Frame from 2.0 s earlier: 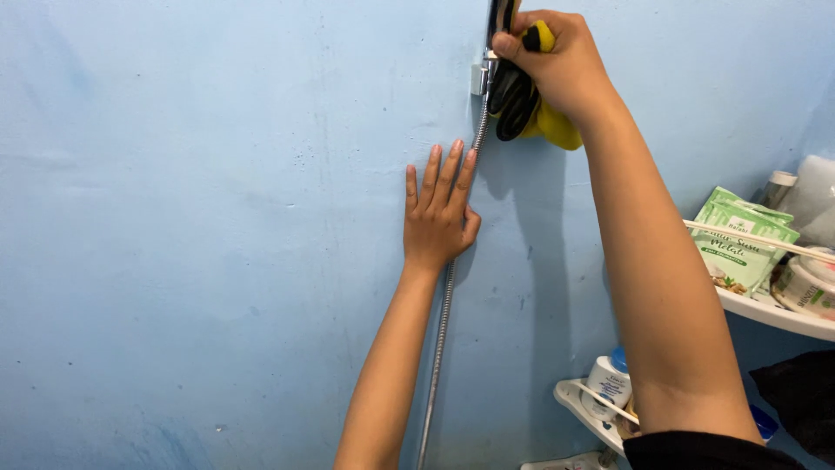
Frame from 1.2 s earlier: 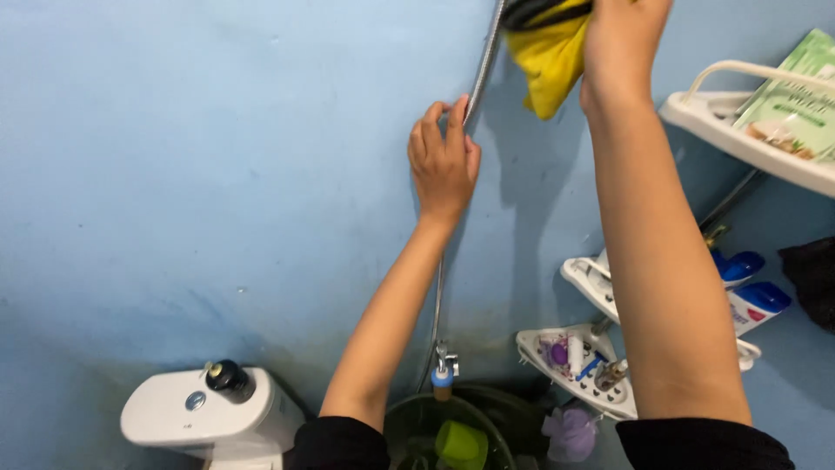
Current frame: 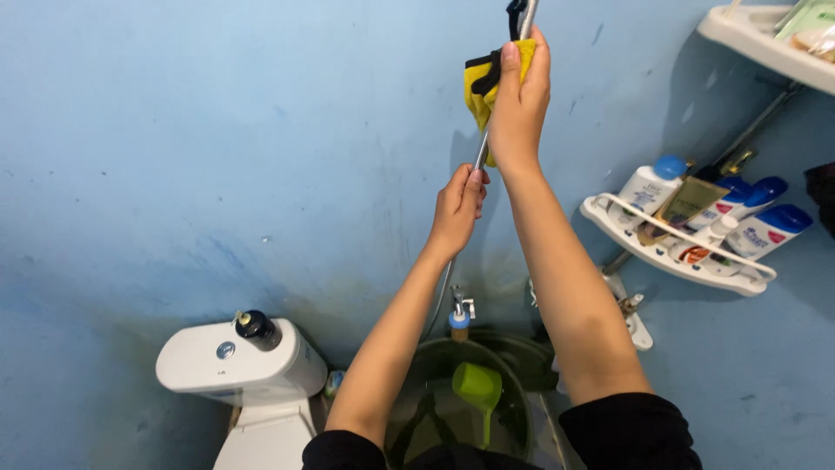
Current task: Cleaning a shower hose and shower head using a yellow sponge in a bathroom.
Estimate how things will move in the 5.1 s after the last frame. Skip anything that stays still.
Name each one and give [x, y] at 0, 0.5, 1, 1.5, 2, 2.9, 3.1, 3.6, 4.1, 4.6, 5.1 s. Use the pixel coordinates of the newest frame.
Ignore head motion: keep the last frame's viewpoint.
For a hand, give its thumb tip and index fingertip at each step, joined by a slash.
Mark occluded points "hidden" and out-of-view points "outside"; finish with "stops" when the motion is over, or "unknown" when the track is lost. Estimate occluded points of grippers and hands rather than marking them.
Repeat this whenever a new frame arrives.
yellow cleaning cloth with black trim: [489, 86] [466, 194] [499, 96] [467, 203] [442, 266] [459, 246] [446, 279] [431, 296] [448, 256] [420, 314] [454, 261]
flexible metal shower hose: [478, 170] [481, 201] [467, 235] [461, 254] [469, 227] [450, 296] [446, 307] [454, 261] [441, 298] [445, 273] [447, 298]
left hand: [477, 171]/[486, 185] [463, 233]/[472, 240] [464, 244]/[468, 259] [458, 265]/[463, 278] [443, 299]/[447, 306] [444, 314]/[446, 324] [439, 324]/[442, 334] [423, 339]/[426, 348] [423, 342]/[426, 350] [420, 340]/[421, 343] [425, 344]/[429, 352]
right hand: [511, 49]/[524, 25] [482, 177]/[497, 153] [530, 73]/[556, 44] [484, 188]/[510, 154] [456, 255]/[477, 225] [454, 229]/[486, 203] [442, 264]/[469, 239] [429, 283]/[451, 259] [450, 240]/[476, 217] [416, 306]/[434, 278] [456, 248]/[470, 230]

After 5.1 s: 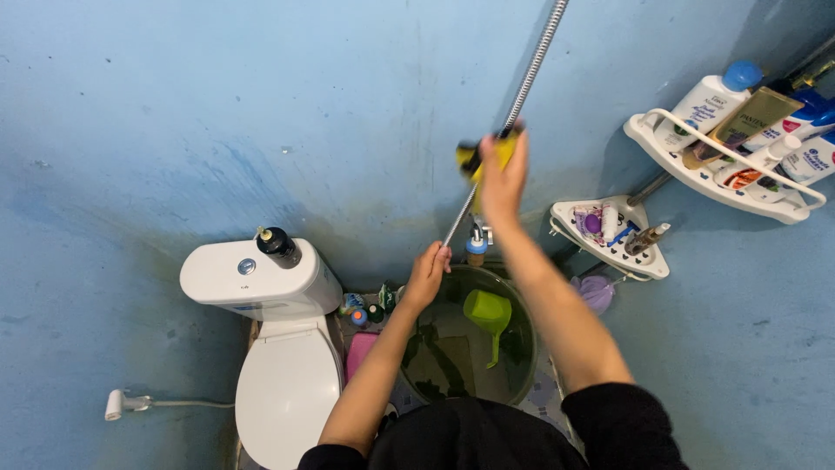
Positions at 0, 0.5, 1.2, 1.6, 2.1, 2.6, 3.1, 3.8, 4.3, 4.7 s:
yellow cleaning cloth with black trim: [483, 155] [504, 85] [463, 196] [538, 26] [499, 129] [474, 191] [449, 231] [507, 110] [453, 220] [477, 169]
flexible metal shower hose: [470, 200] [484, 159] [494, 139] [495, 137] [481, 175] [495, 156] [487, 161] [485, 164] [486, 154] [503, 129]
right hand: [487, 139]/[502, 121] [518, 62]/[531, 40] [464, 186]/[469, 174] outside [513, 105]/[524, 80] [478, 176]/[492, 158] [448, 223]/[463, 200] [517, 93]/[539, 69] [457, 211]/[468, 188] [483, 156]/[485, 149]

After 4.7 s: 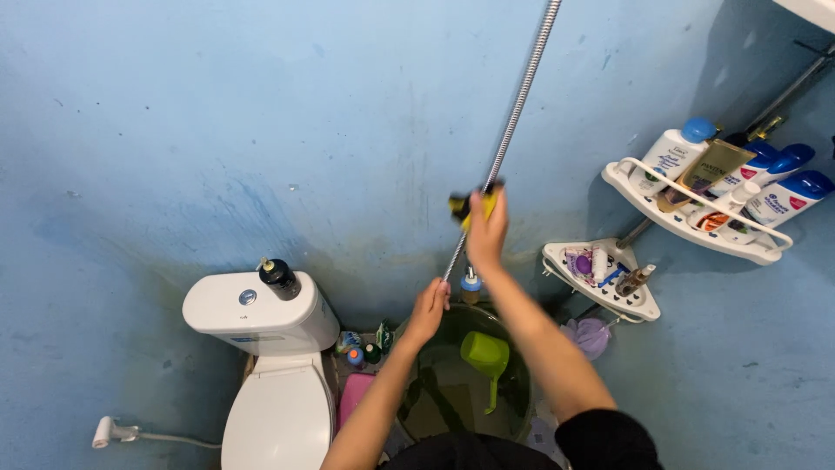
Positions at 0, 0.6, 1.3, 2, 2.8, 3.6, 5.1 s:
yellow cleaning cloth with black trim: [470, 206] [480, 176] [416, 303] [404, 347] [400, 400] outside outside
flexible metal shower hose: [494, 172] [468, 220] [455, 248] [471, 242] [450, 295] [455, 366] [393, 429]
left hand: [444, 283]/[447, 293] [441, 294]/[436, 297] [416, 337]/[411, 336] [406, 370]/[401, 365] [402, 422]/[395, 415] outside [392, 458]/[385, 452]
right hand: [475, 195]/[477, 189] [488, 156]/[503, 132] [414, 295]/[425, 273] [399, 338]/[410, 318] [396, 394]/[407, 368] outside/[421, 443] outside

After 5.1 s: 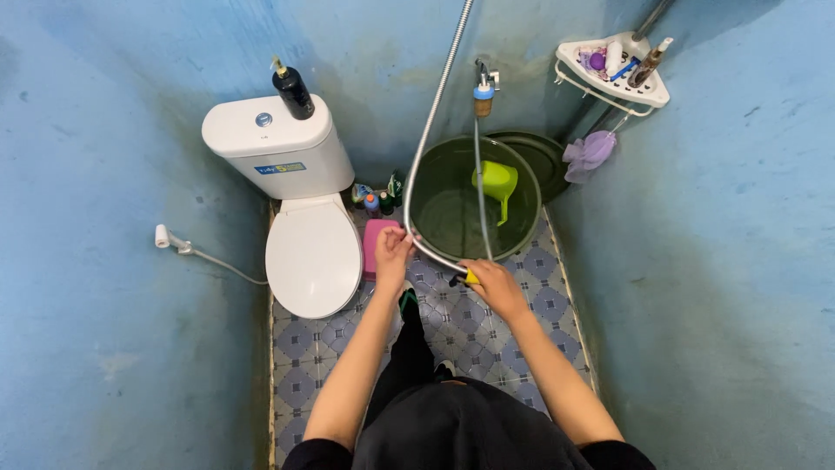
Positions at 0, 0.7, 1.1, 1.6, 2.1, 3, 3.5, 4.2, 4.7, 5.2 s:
yellow cleaning cloth with black trim: [468, 277] [450, 220] [457, 210] [471, 177] [456, 142] [486, 118] [516, 110] [501, 116] stops
flexible metal shower hose: [408, 209] [435, 164] [390, 141] [362, 133] [445, 117] [454, 64] [474, 62] [472, 57] [474, 51] [467, 49]
left hand: [409, 237]/[402, 232] [439, 205]/[453, 206] [396, 170]/[406, 171] [364, 165]/[375, 170] [401, 166]/[401, 164] [479, 105]/[472, 110] [470, 115]/[460, 116] [477, 110]/[469, 111] [477, 107]/[471, 108] [486, 107]/[479, 109]
right hand: [465, 283]/[462, 263] [438, 224]/[445, 206] [443, 214]/[448, 202] [463, 182]/[463, 166] [458, 155]/[446, 131] [487, 124]/[476, 107] [512, 122]/[508, 101] [497, 125]/[490, 107] stops

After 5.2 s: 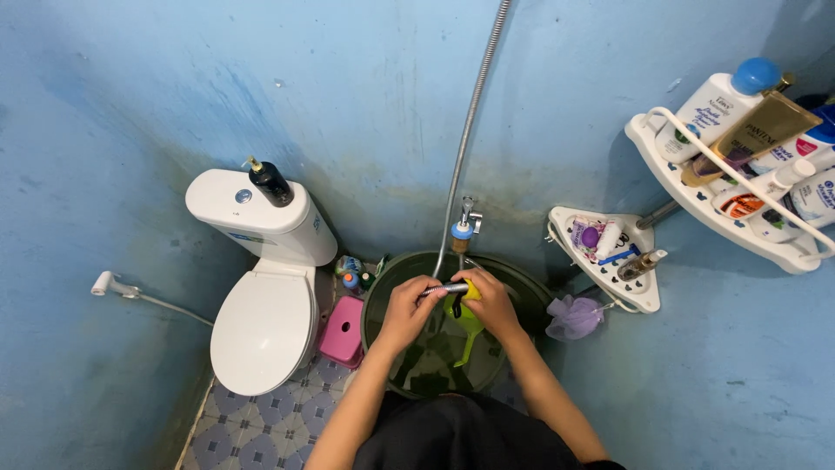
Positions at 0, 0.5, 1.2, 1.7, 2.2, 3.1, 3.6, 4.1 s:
yellow cleaning cloth with black trim: [468, 291] [469, 281] [458, 269] [432, 264] [405, 263] [467, 272] [502, 298] [502, 316]
flexible metal shower hose: [447, 215] [477, 195] [461, 123] [398, 65] outside [358, 21] [402, 73] [420, 85]
left hand: [444, 292]/[439, 289] [449, 286]/[443, 280] [421, 269]/[412, 273] [404, 259]/[397, 259] [368, 243]/[365, 241] [353, 222]/[351, 221] [367, 246]/[370, 235] [367, 248]/[376, 241]
right hand: [462, 298]/[458, 277] [463, 289]/[456, 268] [456, 278]/[446, 262] [426, 274]/[421, 252] [398, 276]/[394, 254] [461, 275]/[472, 255] [526, 294]/[515, 289] [533, 319]/[518, 312]

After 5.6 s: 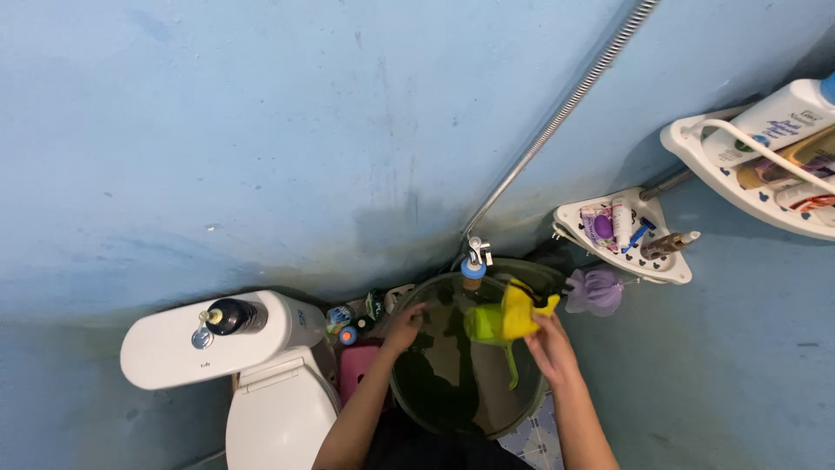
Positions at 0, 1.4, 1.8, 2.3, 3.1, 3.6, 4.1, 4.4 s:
yellow cleaning cloth with black trim: [523, 311] [454, 233] [454, 240] [447, 228] [455, 264] [459, 240] [459, 245] [463, 255]
left hand: [422, 317]/[425, 303] [420, 321]/[423, 307] [422, 322]/[425, 309] [424, 328]/[426, 314] [431, 321]/[432, 308] [446, 315]/[450, 299] [428, 324]/[431, 309] [429, 325]/[430, 310]
right hand: [537, 315]/[535, 304] [455, 245]/[454, 224] [455, 261]/[450, 230] [447, 239]/[448, 215] [460, 269]/[460, 234] [457, 233]/[461, 220] [457, 238]/[461, 224] [460, 248]/[466, 231]

